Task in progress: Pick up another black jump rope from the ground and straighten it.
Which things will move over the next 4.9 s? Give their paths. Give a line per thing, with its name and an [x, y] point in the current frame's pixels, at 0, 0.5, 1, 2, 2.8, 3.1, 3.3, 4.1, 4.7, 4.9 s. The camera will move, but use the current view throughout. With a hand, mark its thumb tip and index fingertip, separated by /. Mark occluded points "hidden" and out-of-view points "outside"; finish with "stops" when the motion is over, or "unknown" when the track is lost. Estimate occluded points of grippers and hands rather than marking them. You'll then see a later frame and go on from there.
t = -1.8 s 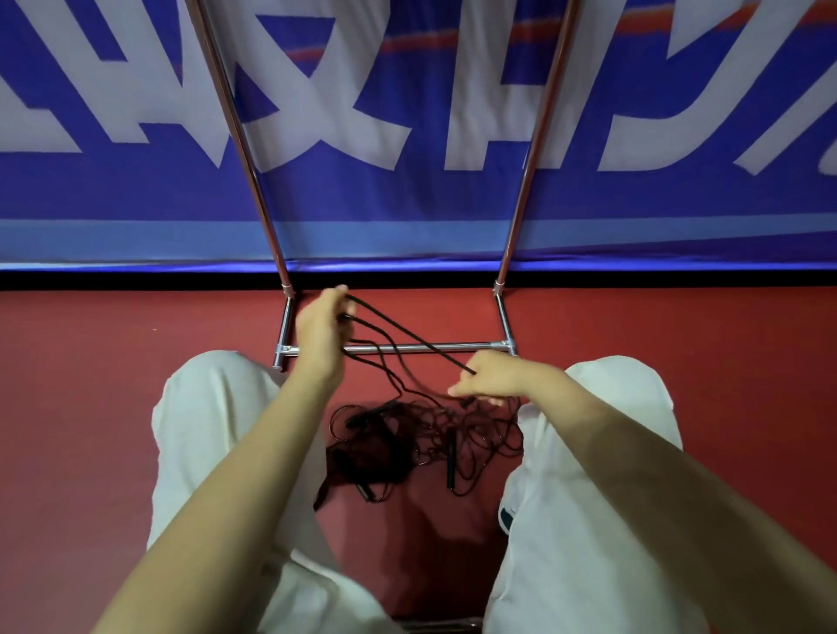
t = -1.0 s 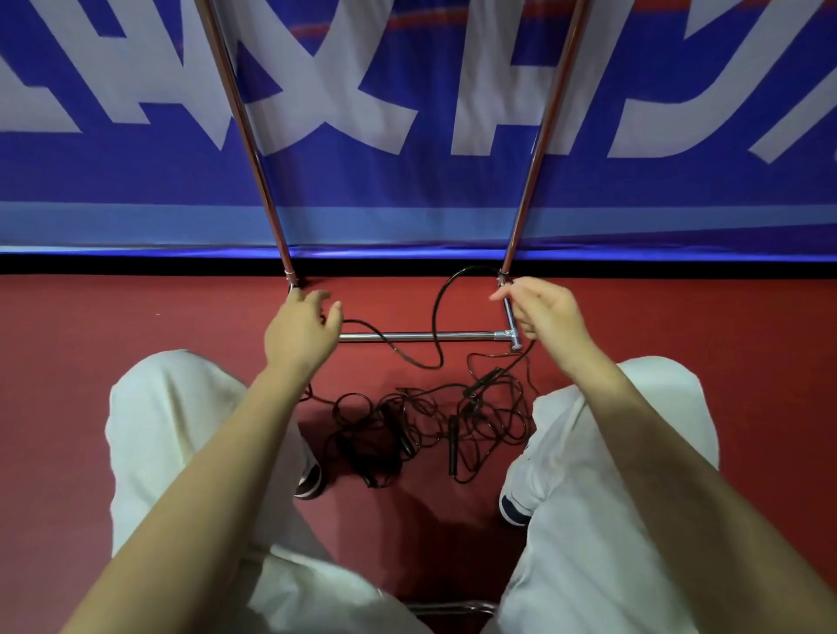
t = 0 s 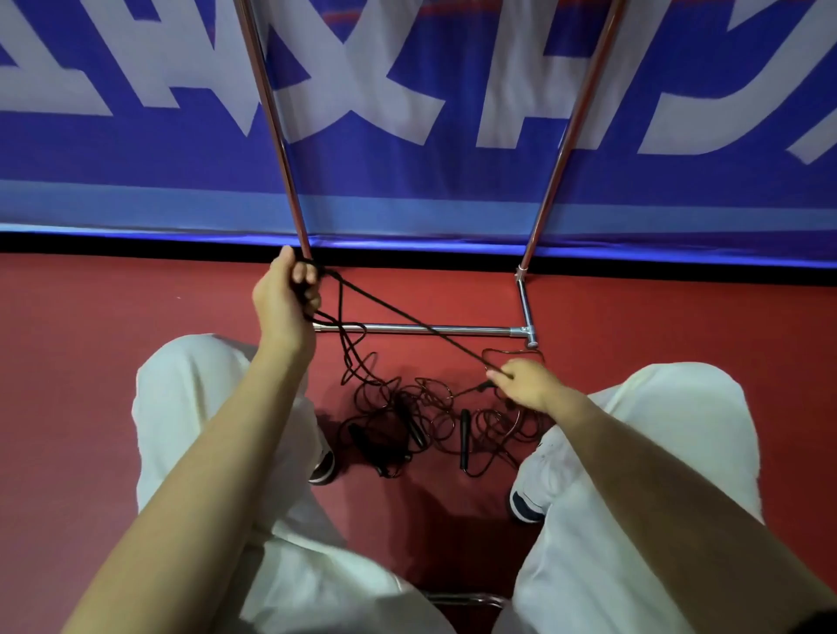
black jump rope: [360, 314] [560, 359] [602, 366] [527, 379] [515, 333] [530, 364] [596, 354] [518, 379] [501, 370] [496, 356]
left hand: [294, 252]/[300, 275] [336, 297]/[330, 298] [317, 324]/[322, 320] [477, 369]/[465, 383] [451, 313]/[454, 333] [434, 329]/[398, 351] [370, 371]/[350, 391] [459, 336]/[427, 360] [407, 314]/[414, 335] [455, 309]/[455, 335]
right hand: [488, 372]/[511, 391] [602, 292]/[612, 305] [635, 280]/[619, 281] [525, 298]/[509, 317] [498, 330]/[505, 285] [553, 281]/[560, 307] [659, 283]/[649, 301] [510, 312]/[526, 339] [550, 315]/[560, 279] [474, 356]/[462, 370]

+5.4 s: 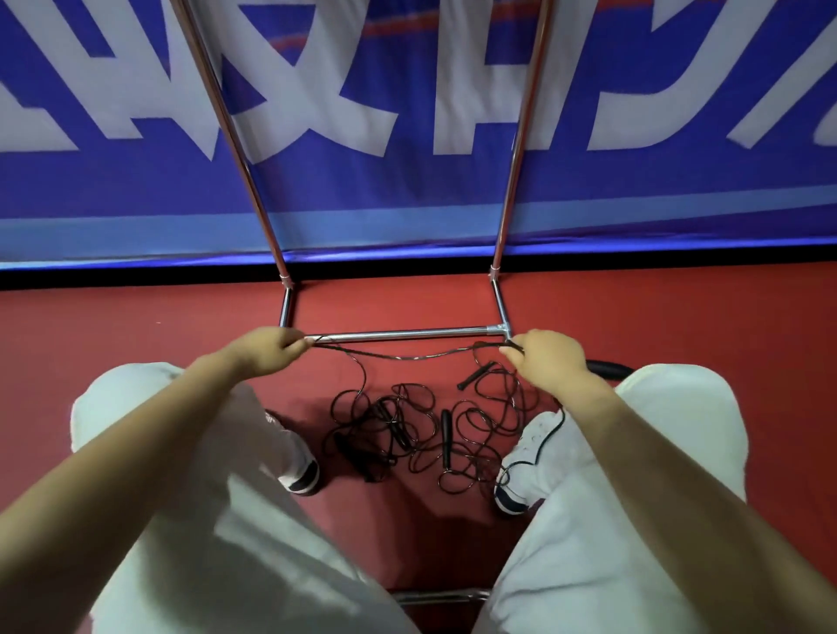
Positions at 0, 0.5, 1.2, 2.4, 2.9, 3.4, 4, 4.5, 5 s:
black jump rope: [451, 353] [422, 348] [438, 353] [450, 346] [498, 355] [477, 349] [482, 365] [435, 342] [461, 357]
left hand: [308, 343]/[292, 359] [403, 339]/[392, 346] [393, 323]/[387, 319] [415, 300]/[400, 322] [330, 301]/[330, 320] [424, 302]/[408, 326] [383, 314]/[387, 328] [393, 336]/[366, 351] [380, 329]/[381, 355]
right hand: [504, 343]/[516, 347] [416, 350]/[414, 361] [453, 338]/[452, 287] [453, 308]/[447, 327] [517, 319]/[505, 331] [490, 285]/[495, 311] [482, 316]/[490, 277] [456, 306]/[451, 323] [521, 300]/[508, 314]

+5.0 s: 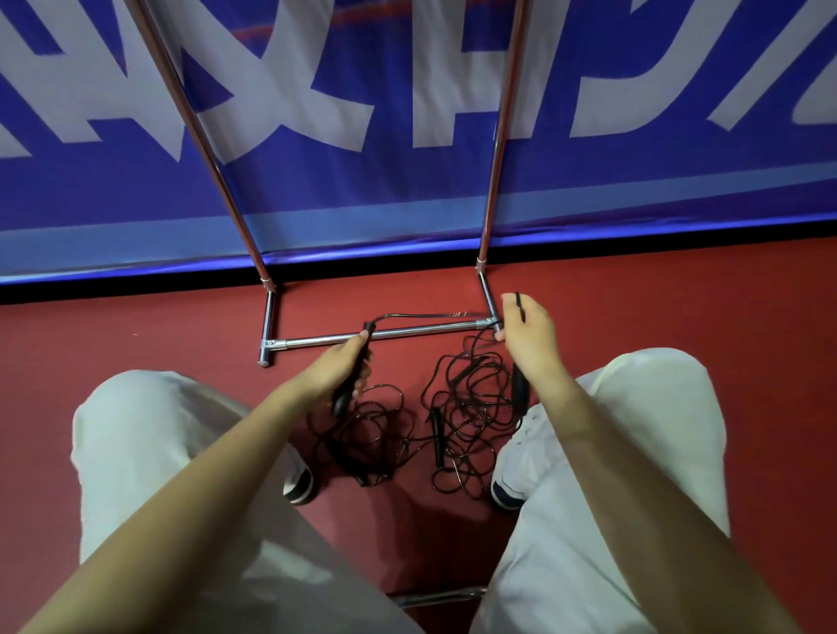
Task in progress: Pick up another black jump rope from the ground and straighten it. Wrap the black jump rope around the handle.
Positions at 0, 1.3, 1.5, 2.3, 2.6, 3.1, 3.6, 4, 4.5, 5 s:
black jump rope: [451, 359] [406, 397] [407, 387] [375, 335] [382, 336] [366, 340] [359, 330] [385, 331] [378, 335] [378, 348]
left hand: [367, 334]/[369, 361] [427, 355]/[435, 372] [416, 347]/[429, 347] [383, 303]/[382, 302] [395, 309]/[394, 314] [371, 312]/[373, 312] [351, 302]/[355, 299] [387, 307]/[386, 305] [389, 316]/[388, 313] [382, 322]/[382, 311]
right hand: [510, 297]/[497, 313] [431, 364]/[414, 367] [422, 352]/[421, 366] [413, 343]/[394, 362] [408, 346]/[395, 360] [423, 354]/[411, 362] [383, 389]/[374, 389] [390, 406]/[394, 406] [393, 385]/[395, 401] [425, 344]/[439, 364]

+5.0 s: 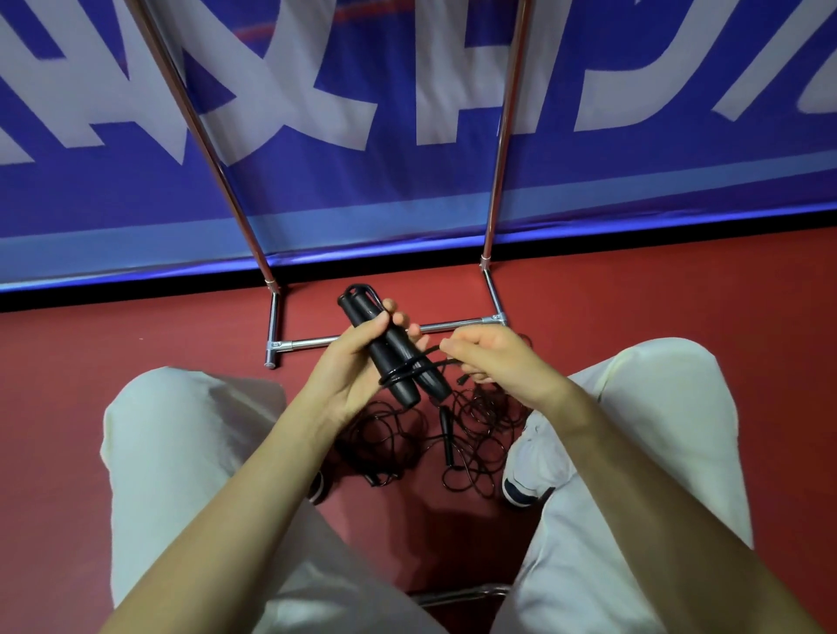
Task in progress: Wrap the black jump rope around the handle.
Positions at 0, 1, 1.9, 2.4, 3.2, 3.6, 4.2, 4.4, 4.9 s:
black jump rope: [394, 346] [418, 330] [406, 331] [406, 379] [410, 349] [423, 330] [423, 325] [419, 328] [420, 320]
left hand: [399, 320]/[397, 309] [425, 313]/[424, 308] [413, 303]/[414, 314] [424, 368]/[408, 380] [410, 302]/[425, 305] [400, 314]/[453, 334] [407, 312]/[437, 320] [398, 327]/[420, 327] [395, 322]/[410, 323]
right hand: [440, 341]/[455, 361] [422, 356]/[414, 357] [407, 383]/[419, 395] [435, 387]/[437, 387] [436, 334]/[403, 357] [446, 328]/[430, 345] [433, 327]/[434, 321] [431, 344]/[434, 339] [447, 329]/[448, 338]

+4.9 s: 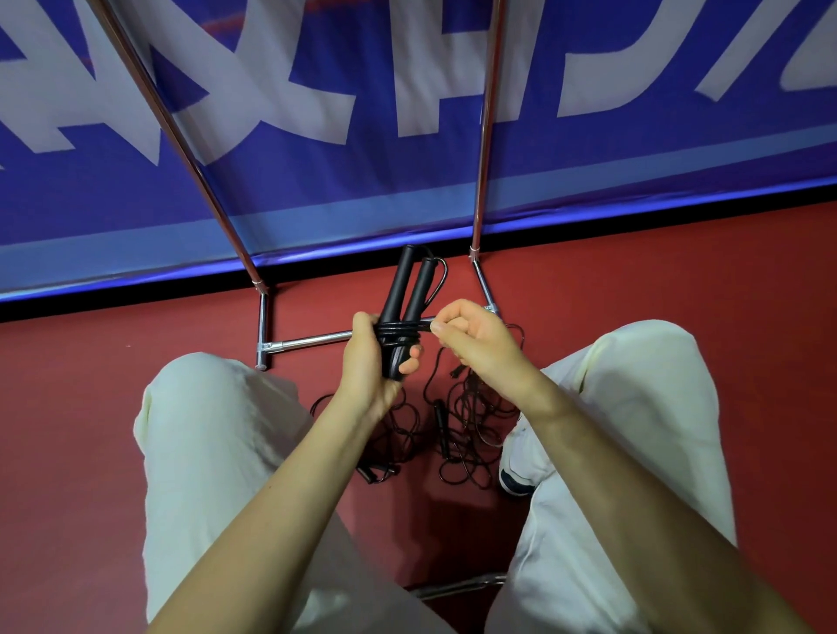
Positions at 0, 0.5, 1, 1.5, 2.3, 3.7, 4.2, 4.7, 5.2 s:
black jump rope: [405, 316] [412, 329] [428, 323] [423, 335] [404, 331] [409, 308] [414, 305] [426, 318] [438, 326]
left hand: [380, 319]/[395, 319] [408, 309]/[442, 339] [402, 314]/[425, 336] [399, 318]/[429, 336] [382, 332]/[405, 345] [394, 296]/[412, 304] [398, 291]/[421, 302] [409, 302]/[451, 325] [409, 318]/[450, 342]
right hand: [433, 324]/[434, 333] [414, 340]/[409, 323] [419, 327]/[425, 337] [419, 322]/[425, 348] [408, 346]/[435, 366] [437, 324]/[437, 324] [445, 308]/[434, 321] [433, 320]/[413, 301] [421, 315]/[438, 319]

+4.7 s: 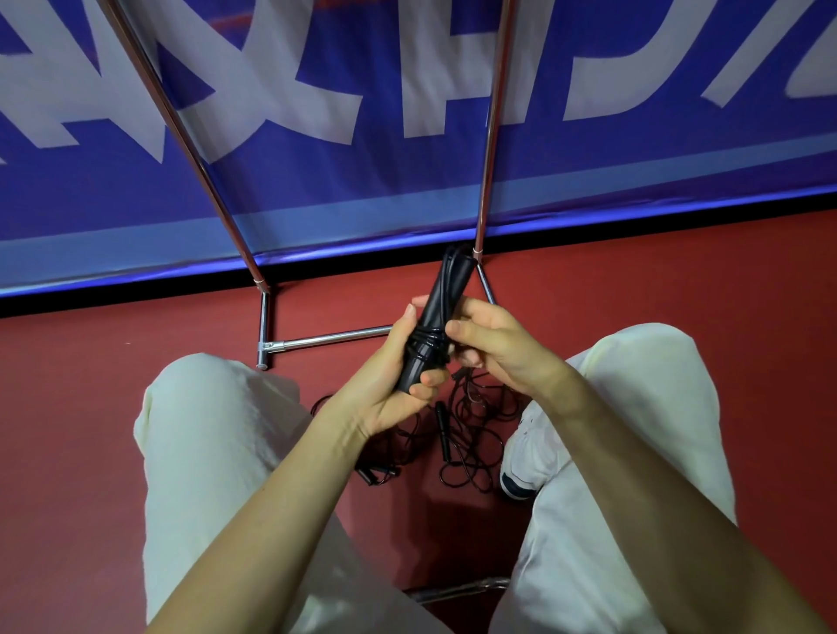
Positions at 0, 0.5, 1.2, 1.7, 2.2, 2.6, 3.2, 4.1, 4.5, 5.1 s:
black jump rope: [434, 322] [445, 329] [420, 335] [407, 321] [418, 319] [426, 335] [424, 328] [420, 323] [421, 316] [427, 314]
left hand: [417, 304]/[459, 329] [415, 321]/[456, 345] [401, 330]/[435, 344] [368, 319]/[417, 337] [400, 324]/[429, 337] [417, 327]/[457, 366] [386, 315]/[437, 353] [402, 302]/[438, 338] [396, 297]/[430, 324] [401, 300]/[434, 323]
right hand: [441, 323]/[421, 304] [428, 317]/[445, 321] [424, 333]/[429, 344] [429, 337]/[439, 355] [435, 333]/[432, 321] [415, 347]/[427, 339] [417, 364]/[420, 345] [433, 355]/[435, 351] [434, 342]/[440, 331] [443, 313]/[433, 314]

